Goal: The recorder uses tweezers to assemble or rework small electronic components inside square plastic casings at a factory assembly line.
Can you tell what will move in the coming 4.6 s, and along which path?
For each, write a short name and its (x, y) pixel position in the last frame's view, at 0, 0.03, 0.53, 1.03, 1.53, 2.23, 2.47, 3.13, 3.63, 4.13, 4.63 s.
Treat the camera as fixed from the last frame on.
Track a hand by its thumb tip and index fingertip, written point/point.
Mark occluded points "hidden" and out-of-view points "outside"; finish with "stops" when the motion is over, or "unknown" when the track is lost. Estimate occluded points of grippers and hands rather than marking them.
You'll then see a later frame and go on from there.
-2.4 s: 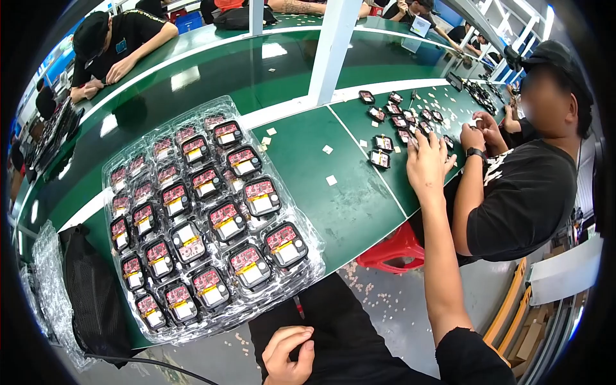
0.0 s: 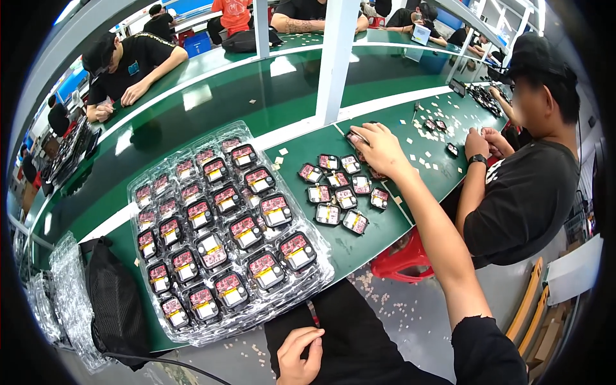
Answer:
metal tweezers: hidden hidden (368, 181) (385, 280) (335, 325) (325, 325) (325, 327) (322, 325) (323, 327) (357, 269) hidden
black casing with red circuit board: (355, 222) (355, 222) (355, 222) (360, 271) (318, 341) (319, 337) (317, 336) (315, 336) (315, 336) (278, 360) (144, 223)
black casing with red circuit board: (327, 215) (327, 215) (327, 215) (327, 215) (327, 215) (327, 215) (327, 215) (327, 215) (327, 215) (327, 215) (345, 235)
black casing with red circuit board: (355, 141) (352, 141) (337, 150) stops
right hand: (352, 139)/(352, 128) (351, 142)/(351, 130) (361, 177)/(357, 163) (360, 290)/(368, 257) (331, 354)/(323, 313) (334, 328)/(335, 317) (334, 329)/(334, 320) (329, 328)/(332, 319) (331, 328)/(334, 318) (356, 274)/(360, 262) (338, 236)/(344, 222)

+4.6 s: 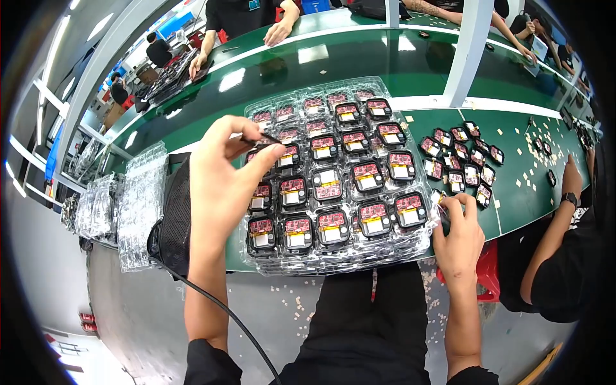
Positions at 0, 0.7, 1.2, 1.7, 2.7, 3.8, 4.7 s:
metal tweezers: hidden hidden (441, 326) (401, 296) (395, 293) (398, 294) (450, 267)
black casing with red circuit board: (260, 141) (278, 131) (289, 126) stops
black casing with red circuit board: (444, 217) (457, 209) (416, 295) (387, 297) (388, 298) (392, 297) (263, 231)
left hand: (279, 153)/(257, 140) (317, 157)/(307, 117) (405, 331)/(403, 267) (382, 334)/(377, 278) (387, 326)/(381, 277) (394, 321)/(384, 276) (277, 255)/(230, 217)
right hand: (435, 215)/(445, 204) (452, 224)/(466, 218) (399, 326)/(432, 299) (401, 302)/(411, 285) (401, 299)/(406, 286) (404, 298)/(410, 287) (441, 264)/(446, 254)

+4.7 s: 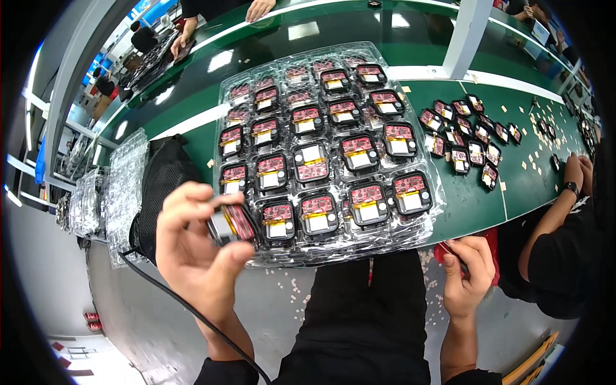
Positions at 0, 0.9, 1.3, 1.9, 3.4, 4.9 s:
metal tweezers: (454, 256) (486, 214) (490, 204) (438, 291) (395, 292) hidden
black casing with red circuit board: (232, 224) (242, 111) stops
black casing with red circuit board: (489, 177) (489, 177) (486, 191) (422, 294) (386, 298) (309, 249)
left hand: (255, 250)/(202, 207) (246, 126)/(235, 96) (360, 318)/(366, 299) (409, 310)/(428, 308) (377, 325)/(379, 269) (325, 295)/(277, 229)
right hand: (444, 252)/(451, 241) (487, 222)/(490, 209) (480, 201)/(492, 201) (419, 299)/(416, 298) (406, 296)/(408, 286) (460, 187)/(472, 168)

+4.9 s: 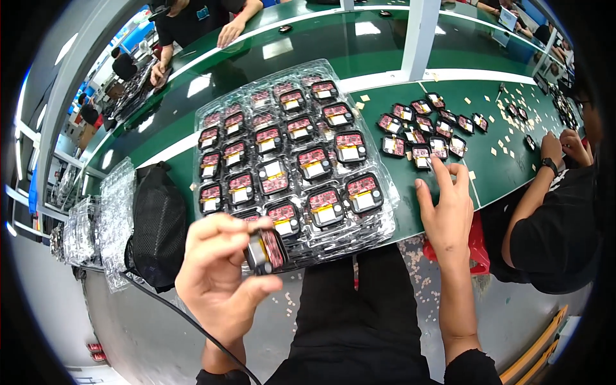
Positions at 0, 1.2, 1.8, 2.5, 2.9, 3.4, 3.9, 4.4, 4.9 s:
metal tweezers: hidden (443, 272) (399, 282) (376, 278) (376, 278) (375, 278) (376, 276) (374, 277) (414, 214)
black casing with red circuit board: (267, 250) (262, 113) stops
black casing with red circuit board: (422, 157) (418, 241) (360, 284) (364, 284) (364, 284) (364, 282) (363, 283) (364, 284) (308, 312)
left hand: (289, 292)/(241, 236) (372, 316)/(367, 283) (354, 301)/(358, 261) (365, 306)/(352, 268) (366, 305)/(354, 266) (366, 304)/(355, 266) (365, 304)/(354, 266) (366, 304)/(356, 267) (318, 335)/(280, 296)
right hand: (425, 183)/(434, 162) (407, 258)/(436, 233) (383, 294)/(398, 265) (383, 282)/(389, 272) (385, 281)/(390, 272) (383, 283)/(388, 274) (381, 280)/(387, 274) (381, 282)/(387, 274) (409, 222)/(414, 210)

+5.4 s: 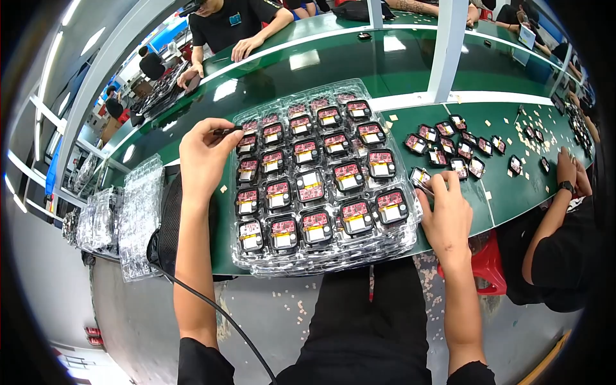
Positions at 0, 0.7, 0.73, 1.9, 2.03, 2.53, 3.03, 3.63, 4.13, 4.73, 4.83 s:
metal tweezers: (424, 190) (424, 194) (424, 194) (400, 305) (399, 289) (390, 286) (391, 285) (389, 287) stops
black casing with red circuit board: (227, 131) (249, 126) stops
black casing with red circuit board: (421, 179) (420, 183) (419, 182) (375, 293) (373, 292) (380, 292) stops
left hand: (241, 134)/(234, 129) (260, 119)/(253, 119) (262, 120)/(255, 121) (371, 314)/(371, 271) (365, 312)/(367, 271) (375, 312)/(376, 271) (378, 309)/(374, 270) (381, 310)/(375, 272) (381, 312)/(376, 273) stops
right hand: (421, 192)/(433, 186) (418, 196)/(431, 188) (418, 196)/(432, 188) (377, 326)/(402, 277) (383, 311)/(402, 278) (399, 291)/(402, 285) (396, 290)/(403, 281) (398, 291)/(403, 285) (398, 293)/(406, 286) (397, 294)/(402, 288) (394, 294)/(400, 287)

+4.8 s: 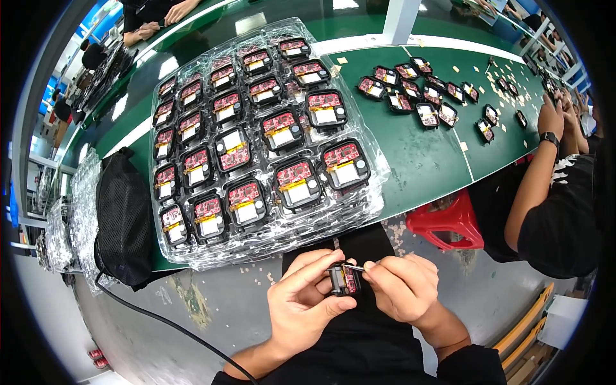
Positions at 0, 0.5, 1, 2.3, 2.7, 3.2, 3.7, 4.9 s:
metal tweezers: (355, 268) (429, 205) (471, 158) (409, 309) (380, 279) (356, 271) (357, 270) (426, 142)
black casing with red circuit board: (344, 279) (237, 285) (173, 65) (192, 71) (192, 71) (192, 71) (192, 71) hidden
black casing with red circuit board: (485, 130) (487, 132) (473, 157) (382, 287) (346, 287) (341, 286) (339, 283) (199, 68)
black casing with red circuit board: (427, 115) (427, 115) (427, 115) (427, 115) (427, 115) (427, 115) (427, 115) (424, 128)
left hand: (354, 303)/(339, 252) (263, 345)/(209, 239) (190, 68)/(172, 63) (357, 294)/(372, 289) (361, 310)/(339, 261) (353, 310)/(335, 259) (352, 306)/(336, 256) (211, 82)/(191, 67)
right hand: (364, 272)/(370, 265) (478, 140)/(493, 129) (467, 152)/(477, 154) (359, 316)/(387, 289) (365, 309)/(379, 256) (365, 273)/(371, 266) (364, 275)/(369, 264) (419, 140)/(434, 137)

